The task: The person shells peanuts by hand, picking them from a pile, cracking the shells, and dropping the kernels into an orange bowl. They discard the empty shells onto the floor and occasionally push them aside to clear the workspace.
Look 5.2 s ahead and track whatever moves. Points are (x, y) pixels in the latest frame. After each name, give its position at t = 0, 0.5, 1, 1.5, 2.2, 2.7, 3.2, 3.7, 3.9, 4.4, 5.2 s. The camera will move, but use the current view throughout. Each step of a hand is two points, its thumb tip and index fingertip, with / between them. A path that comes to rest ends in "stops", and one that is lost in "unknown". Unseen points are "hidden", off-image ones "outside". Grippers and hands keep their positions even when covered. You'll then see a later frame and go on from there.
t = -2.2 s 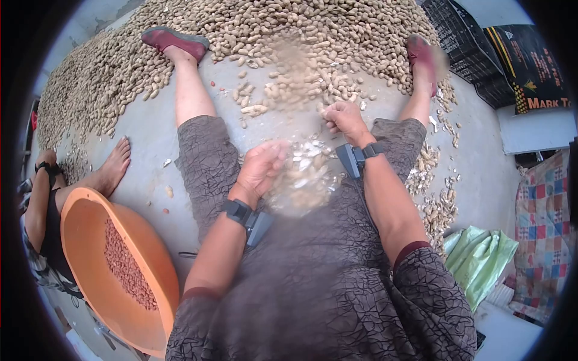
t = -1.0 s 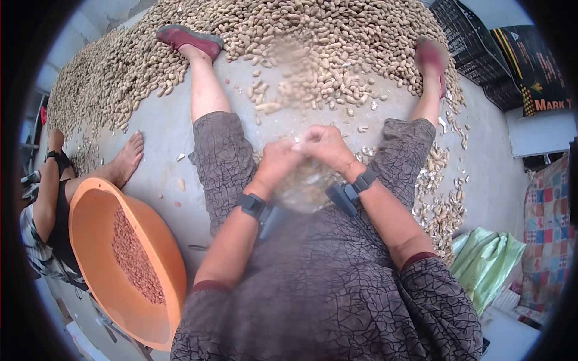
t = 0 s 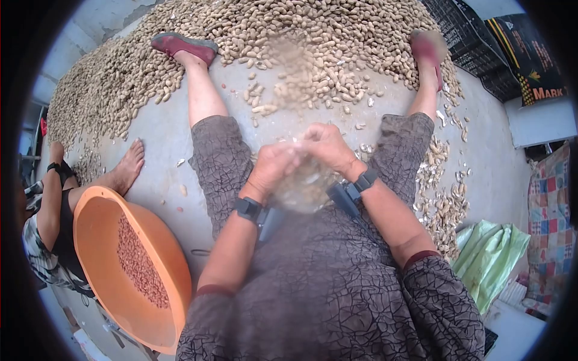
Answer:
peanut in shell: hidden hidden hidden hidden hidden hidden hidden hidden hidden (307, 130) (289, 138)
left hand: (294, 152)/(302, 152) (294, 145)/(298, 144) (294, 149)/(296, 150) (290, 147)/(293, 150) (288, 140)/(294, 141) (286, 145)/(289, 148) (278, 135)/(285, 145) (283, 138)/(291, 140) (284, 140)/(290, 143) (282, 135)/(294, 139) (285, 137)/(296, 138)
right hand: (296, 146)/(302, 144) (298, 151)/(306, 152) (295, 159)/(297, 157) (296, 155)/(299, 159) (295, 144)/(297, 149) (291, 156)/(298, 152) (312, 151)/(313, 147) (345, 100)/(347, 95) (346, 102)/(351, 99) (306, 131)/(307, 132) (291, 147)/(292, 138)

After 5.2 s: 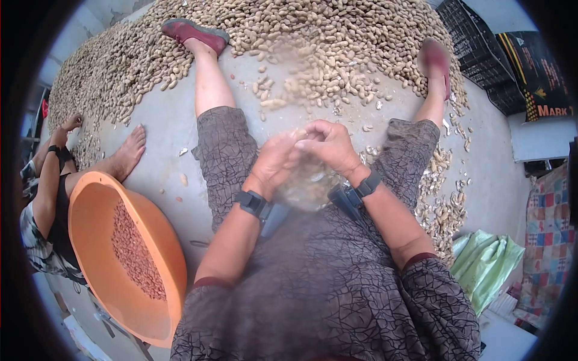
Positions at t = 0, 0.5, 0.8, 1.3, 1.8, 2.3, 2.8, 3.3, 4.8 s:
left hand: (296, 133)/(307, 135) (303, 137)/(307, 141) (304, 142)/(305, 147) (299, 135)/(302, 143) (298, 133)/(300, 138) (305, 143)/(304, 143) (302, 142)/(302, 143) (301, 143)/(302, 140) (290, 135)/(296, 139)
right hand: (301, 144)/(302, 135) (301, 143)/(303, 137) (302, 143)/(310, 144) (298, 146)/(305, 145) (303, 147)/(313, 147) (303, 155)/(309, 154) (304, 148)/(302, 149) (302, 150)/(305, 151) (296, 155)/(301, 148)

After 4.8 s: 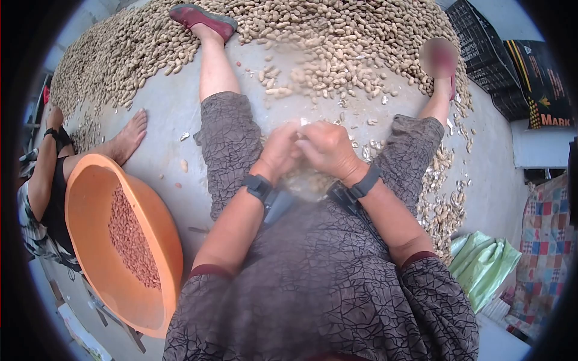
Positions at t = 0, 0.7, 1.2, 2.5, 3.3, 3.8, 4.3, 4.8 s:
peanut in shell: (303, 124) (309, 134) (316, 133) (309, 135) hidden hidden hidden hidden
left hand: (296, 123)/(302, 127) (301, 128)/(307, 131) (308, 134)/(314, 139) (307, 134)/(310, 146) (196, 133)/(206, 138) (105, 202)/(111, 206) (149, 138)/(142, 132) (288, 88)/(289, 85)
right hand: (302, 142)/(307, 135) (323, 131)/(315, 130) (324, 130)/(320, 131) (313, 141)/(317, 135) (327, 139)/(333, 137) (324, 144)/(330, 142) (327, 149)/(332, 145) (333, 131)/(338, 127)

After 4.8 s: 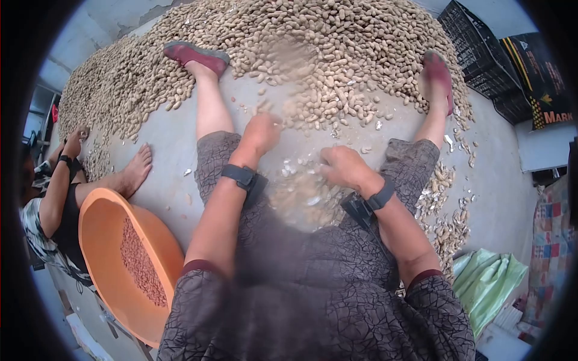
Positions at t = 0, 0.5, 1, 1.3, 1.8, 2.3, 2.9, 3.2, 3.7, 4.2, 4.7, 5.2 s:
peanut in shell: hidden hidden hidden hidden (306, 156) (304, 166) (302, 172) (301, 173) (301, 171) hidden hidden hidden
left hand: (278, 126)/(279, 121) (283, 124)/(275, 122) (275, 130)/(272, 128) (279, 134)/(280, 127) (299, 157)/(302, 157) (301, 176)/(309, 165) (306, 189)/(316, 180) (306, 190)/(316, 179) (306, 188)/(316, 181) (301, 179)/(311, 177) (307, 170)/(312, 168) (300, 171)/(304, 168)
right hand: (321, 168)/(327, 162) (310, 176)/(317, 173) (313, 179)/(320, 175) (315, 172)/(322, 169) (311, 161)/(311, 164) (301, 174)/(298, 171) (299, 177)/(298, 177) (298, 178)/(296, 178) (299, 177)/(299, 180) (305, 165)/(300, 179) (309, 168)/(305, 171) (301, 170)/(302, 176)

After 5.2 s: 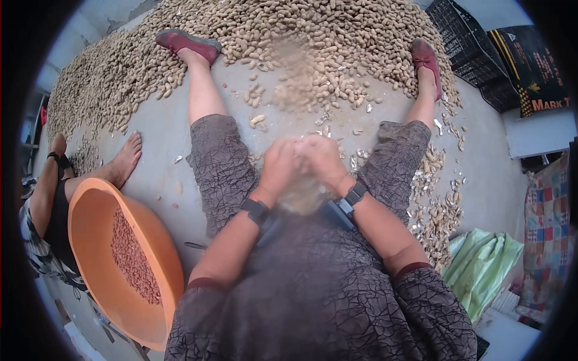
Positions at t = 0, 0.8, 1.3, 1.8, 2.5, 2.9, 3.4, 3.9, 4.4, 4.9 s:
peanut in shell: hidden hidden hidden hidden hidden hidden (293, 125) (295, 133) (287, 141) (293, 143)
left hand: (296, 149)/(299, 146) (290, 147)/(296, 150) (299, 151)/(303, 160) (304, 157)/(311, 156) (273, 120)/(283, 118) (275, 128)/(282, 122) (286, 126)/(290, 127) (288, 131)/(293, 138) (283, 133)/(288, 142) (287, 136)/(292, 143)
right hand: (298, 146)/(298, 152) (289, 165)/(296, 159) (306, 151)/(306, 152) (303, 156)/(306, 156) (311, 120)/(314, 117) (307, 111)/(313, 108) (293, 126)/(295, 125) (296, 132)/(295, 133) (291, 141)/(289, 143) (297, 140)/(295, 144)

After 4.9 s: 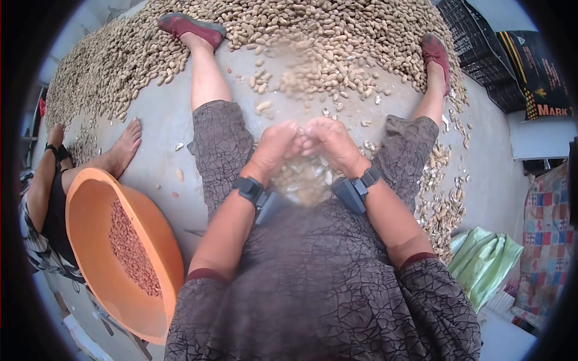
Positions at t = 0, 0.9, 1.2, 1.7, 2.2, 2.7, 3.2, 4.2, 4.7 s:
left hand: (295, 125)/(300, 132) (298, 132)/(302, 142) (303, 135)/(302, 145) (299, 134)/(298, 143) (296, 132)/(304, 124) (298, 130)/(308, 132) (293, 135)/(300, 133) (302, 140)/(306, 140) (305, 136)/(304, 133)

